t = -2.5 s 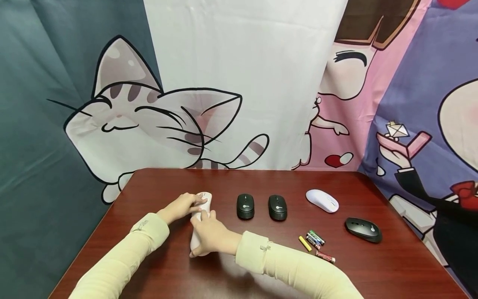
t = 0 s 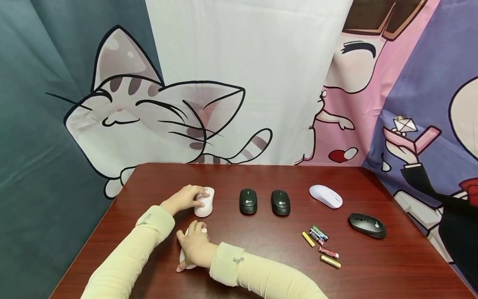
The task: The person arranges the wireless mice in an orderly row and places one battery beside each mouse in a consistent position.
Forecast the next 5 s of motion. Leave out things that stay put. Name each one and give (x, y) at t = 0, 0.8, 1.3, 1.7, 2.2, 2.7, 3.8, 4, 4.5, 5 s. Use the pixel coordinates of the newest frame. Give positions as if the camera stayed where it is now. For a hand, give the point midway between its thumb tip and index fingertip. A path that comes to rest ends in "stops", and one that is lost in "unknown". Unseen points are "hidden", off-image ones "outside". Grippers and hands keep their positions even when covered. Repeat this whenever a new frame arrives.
left hand: (205, 202) (206, 202) (210, 202) (219, 203) (227, 207) (227, 205) (215, 225) (209, 231) (198, 244) (195, 251)
right hand: (178, 254) (195, 251) (222, 255) (245, 231) (292, 206) (334, 206) (360, 227) (360, 228) (360, 226) (359, 219)

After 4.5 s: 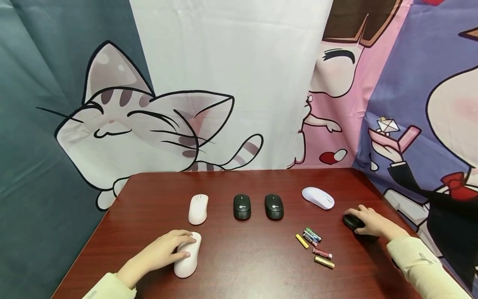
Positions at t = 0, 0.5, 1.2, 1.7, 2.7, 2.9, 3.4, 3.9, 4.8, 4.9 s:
black wireless mouse: (360, 225) (360, 225) (339, 213) (308, 214) (252, 233) (246, 236) (242, 244) stops
right hand: (352, 225) (350, 219) (328, 205) (298, 204) (240, 224) (235, 229) (230, 234) (230, 238) stops

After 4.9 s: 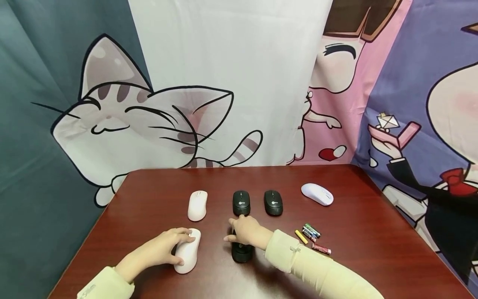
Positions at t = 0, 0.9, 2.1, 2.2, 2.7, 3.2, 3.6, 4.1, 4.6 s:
left hand: (187, 255) (187, 255) (187, 255) (187, 255) (199, 244) (236, 235) (245, 245) stops
right hand: (227, 235) (273, 181) (318, 186) (316, 187) (315, 185) (308, 190) (310, 191) (311, 187) (321, 200)

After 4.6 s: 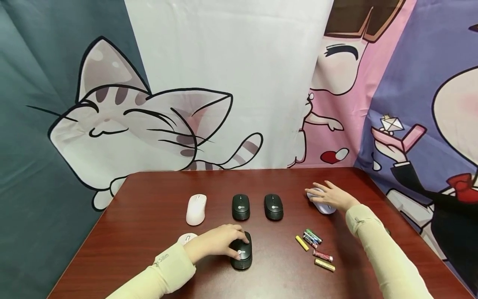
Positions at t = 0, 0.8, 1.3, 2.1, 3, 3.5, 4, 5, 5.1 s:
pale lavender mouse: (320, 201) (321, 199) (318, 184) (307, 188) (283, 213) (280, 235) (281, 247) stops
right hand: (323, 204) (324, 197) (318, 186) (302, 177) (274, 203) (270, 225) (272, 236) stops

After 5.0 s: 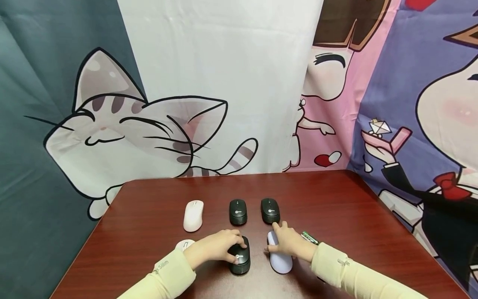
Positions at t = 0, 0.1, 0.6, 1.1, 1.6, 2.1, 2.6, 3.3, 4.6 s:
small yellow battery: (299, 245) (299, 245) (299, 245) (299, 245) (299, 245) (299, 245) (301, 247) (303, 241) (230, 205)
left hand: (241, 258) (241, 258) (244, 259) (264, 242) (294, 235) (301, 246) (301, 248) (301, 241) (231, 207)
right hand: (270, 240) (269, 238) (280, 216) (307, 208) (325, 202) (337, 200) (336, 198) (331, 199) (265, 194)

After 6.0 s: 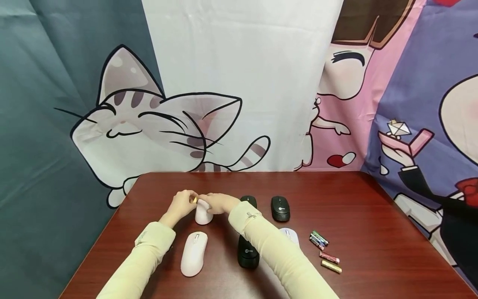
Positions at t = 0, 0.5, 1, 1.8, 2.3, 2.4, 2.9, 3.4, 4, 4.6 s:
left hand: (193, 202) (187, 209) (190, 212) (195, 208) (193, 207) (192, 207) (190, 205) (193, 201) (231, 217) (266, 220)
right hand: (201, 208) (202, 210) (197, 212) (200, 212) (202, 210) (202, 210) (204, 201) (217, 192) (252, 200) (290, 209)

